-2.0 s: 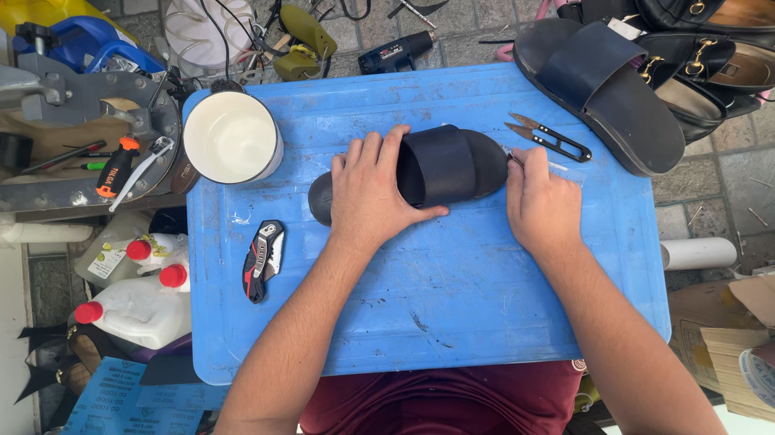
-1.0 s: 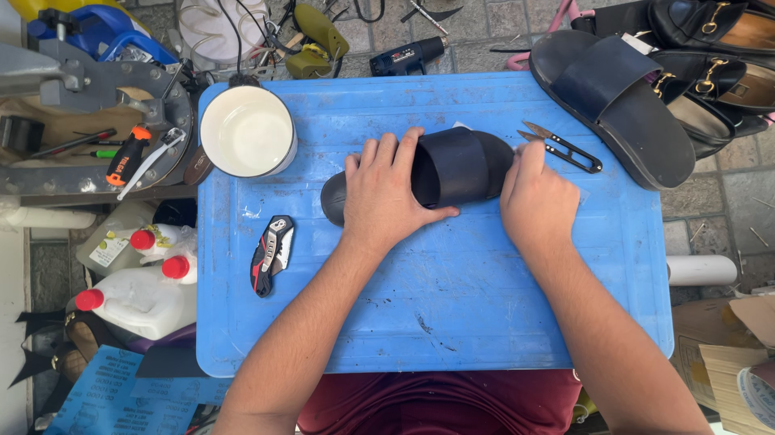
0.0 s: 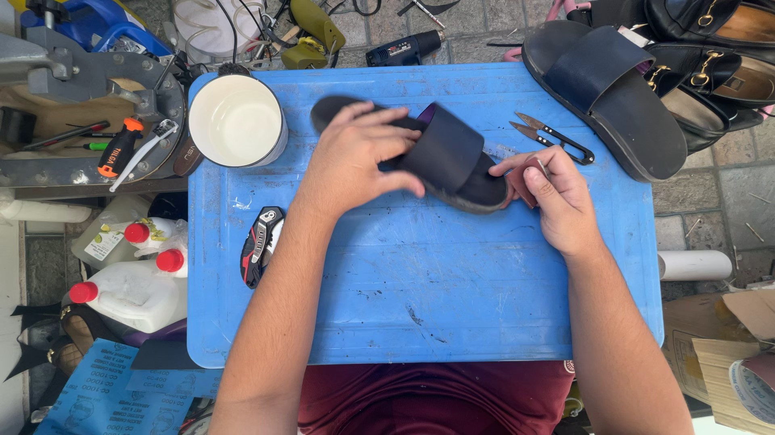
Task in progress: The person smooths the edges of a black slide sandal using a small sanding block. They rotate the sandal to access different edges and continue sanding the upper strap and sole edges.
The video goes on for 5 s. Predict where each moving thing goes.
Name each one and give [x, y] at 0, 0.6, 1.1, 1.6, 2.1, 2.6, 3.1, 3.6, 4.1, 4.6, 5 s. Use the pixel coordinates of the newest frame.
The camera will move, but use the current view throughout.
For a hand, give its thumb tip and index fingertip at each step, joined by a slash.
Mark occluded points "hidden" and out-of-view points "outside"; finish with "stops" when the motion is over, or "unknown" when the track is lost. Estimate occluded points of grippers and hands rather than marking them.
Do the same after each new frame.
black slide sandal: [414, 152] [452, 105] [449, 106] [450, 96] [453, 93] [455, 91] [453, 91] [454, 90] [451, 91] [457, 92] [463, 93]
small reddish-brown sanding block: [533, 184] [493, 196] [495, 192] [473, 194] [472, 178] [471, 190] [467, 194] [485, 156] [475, 185] [478, 177] [483, 168]
left hand: [424, 200]/[415, 148] [449, 111]/[469, 81] [426, 218]/[450, 156] [452, 166]/[456, 118] [461, 168]/[459, 118] [458, 162]/[463, 119] [454, 161]/[458, 116] [450, 174]/[460, 120] [452, 164]/[450, 118] [457, 172]/[464, 115] [452, 174]/[470, 120]
right hand: [528, 168]/[527, 173] [496, 186]/[491, 184] [498, 178]/[493, 176] [472, 189]/[473, 180] [468, 183]/[470, 175] [460, 194]/[466, 183] [459, 196]/[465, 189] [485, 164]/[490, 154] [475, 199]/[472, 179] [472, 183]/[476, 172] [467, 182]/[467, 166]

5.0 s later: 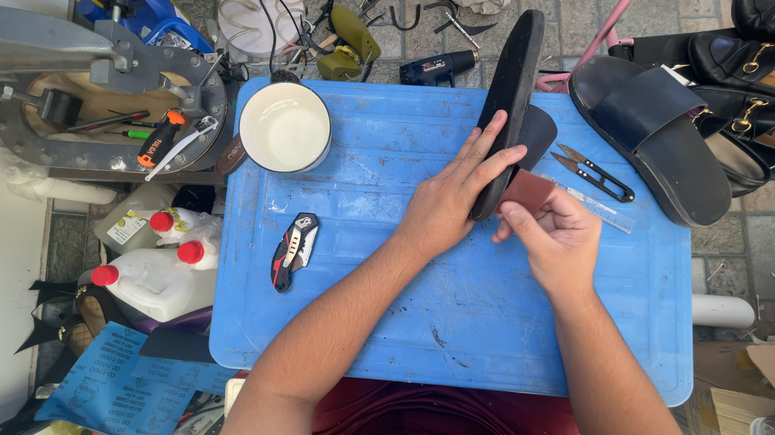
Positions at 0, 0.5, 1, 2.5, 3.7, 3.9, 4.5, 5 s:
black slide sandal: [513, 117] [514, 118] [514, 115] [501, 113] [467, 127] [466, 129] [464, 132] [475, 127]
small reddish-brown sanding block: [527, 195] [521, 202] [530, 190] [528, 201] [498, 204] [482, 210] [466, 222] [465, 222]
left hand: [490, 196]/[520, 145] [495, 194]/[518, 148] [498, 194]/[520, 149] [488, 188]/[491, 128] [464, 226]/[420, 141] [456, 235]/[424, 147] [414, 233]/[424, 204] [445, 234]/[446, 200]
right hand: [508, 206]/[509, 190] [503, 210]/[505, 200] [508, 203]/[509, 191] [517, 208]/[514, 197] [495, 214]/[499, 201] [483, 219]/[481, 207] [471, 232]/[464, 216] [472, 232]/[470, 217]

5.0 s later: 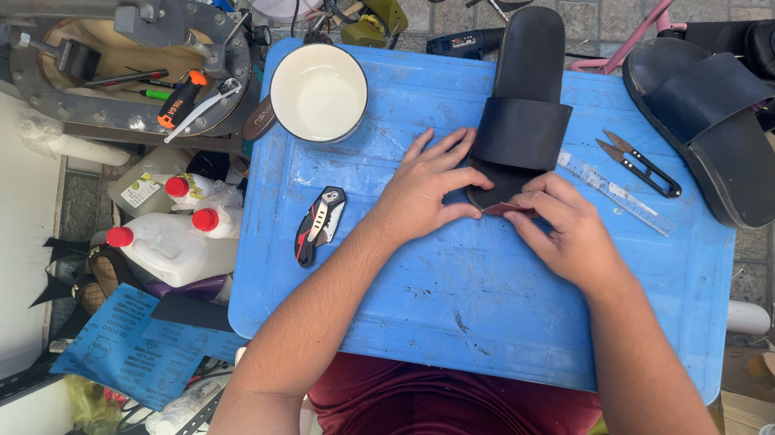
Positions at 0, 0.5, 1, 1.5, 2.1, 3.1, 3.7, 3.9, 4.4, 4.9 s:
black slide sandal: [522, 111] [529, 113] [535, 113] [535, 112] [539, 112] [541, 115] [521, 140] [498, 164] [491, 168] [486, 168]
small reddish-brown sanding block: [503, 209] [502, 213] [515, 213] [524, 216] [516, 214] [592, 196] [621, 192] [608, 191] [599, 186] [598, 181]
left hand: [478, 221]/[483, 186] [486, 232]/[484, 192] [505, 226]/[491, 211] [495, 221]/[493, 195] [493, 219]/[491, 195] [534, 228]/[526, 207] [560, 198]/[527, 128] [574, 195]/[529, 138] [520, 227]/[519, 107] [513, 229]/[521, 124]
right hand: [509, 221]/[508, 205] [507, 226]/[499, 205] [517, 225]/[523, 205] [537, 216]/[537, 206] [518, 224]/[520, 212] [590, 197]/[596, 189] [605, 196]/[628, 169] [599, 190]/[605, 168] [603, 183]/[601, 172] [600, 186]/[595, 175]

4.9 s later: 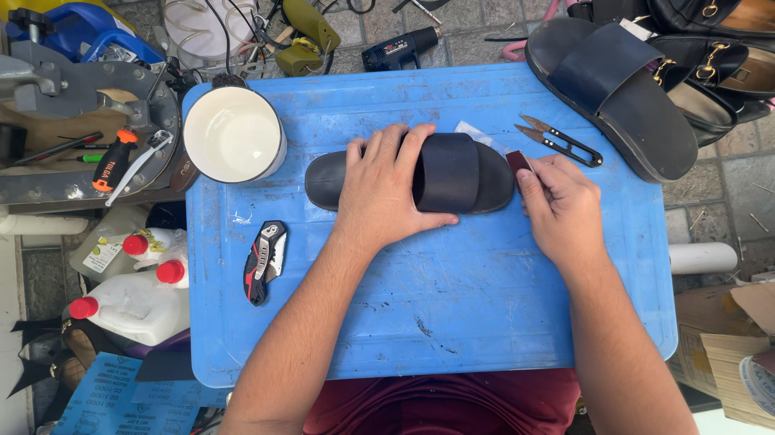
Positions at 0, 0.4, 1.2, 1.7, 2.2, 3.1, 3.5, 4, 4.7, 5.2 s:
small reddish-brown sanding block: [519, 167] [506, 159] [518, 174] [517, 172] [508, 171] [523, 164] [516, 157] [535, 179] [521, 172] [519, 168]
right hand: [521, 171]/[516, 161] [509, 163]/[504, 149] [525, 178]/[517, 169] [524, 171]/[517, 164] [519, 179]/[522, 169] [520, 166]/[511, 163] [514, 158]/[511, 152] [523, 175]/[518, 173] [518, 175]/[514, 167] [520, 174]/[517, 165]

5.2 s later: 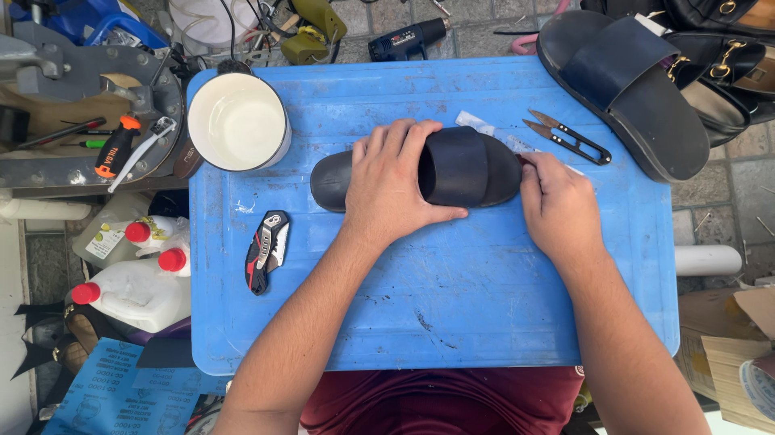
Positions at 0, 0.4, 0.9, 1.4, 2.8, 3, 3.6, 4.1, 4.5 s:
right hand: [527, 168]/[524, 159] [524, 160]/[519, 150] [528, 164]/[524, 154] [528, 181]/[524, 167] [532, 162]/[528, 158] [531, 169]/[530, 164] [526, 152]/[517, 143] [527, 157]/[518, 145] [532, 163]/[532, 156]

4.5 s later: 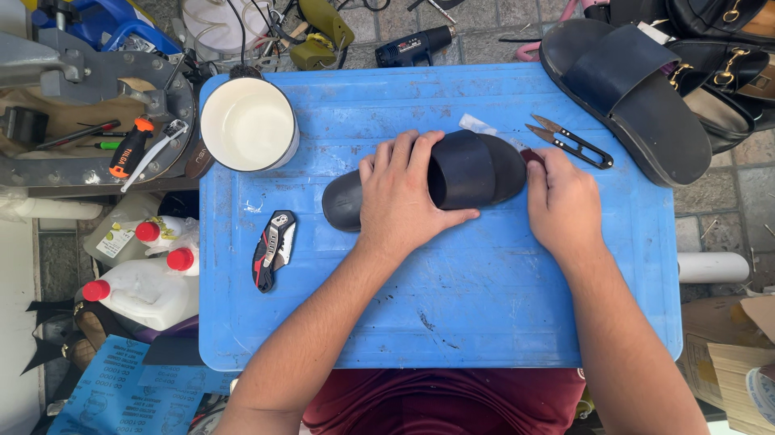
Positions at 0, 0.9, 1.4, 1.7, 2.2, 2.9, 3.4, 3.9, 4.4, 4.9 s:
black slide sandal: [424, 182] [424, 186] [425, 188] [429, 190] [440, 193] stops
left hand: [474, 219]/[438, 135] [476, 217]/[434, 137] [476, 215]/[429, 136] [474, 214]/[427, 137] [466, 223]/[432, 151] stops

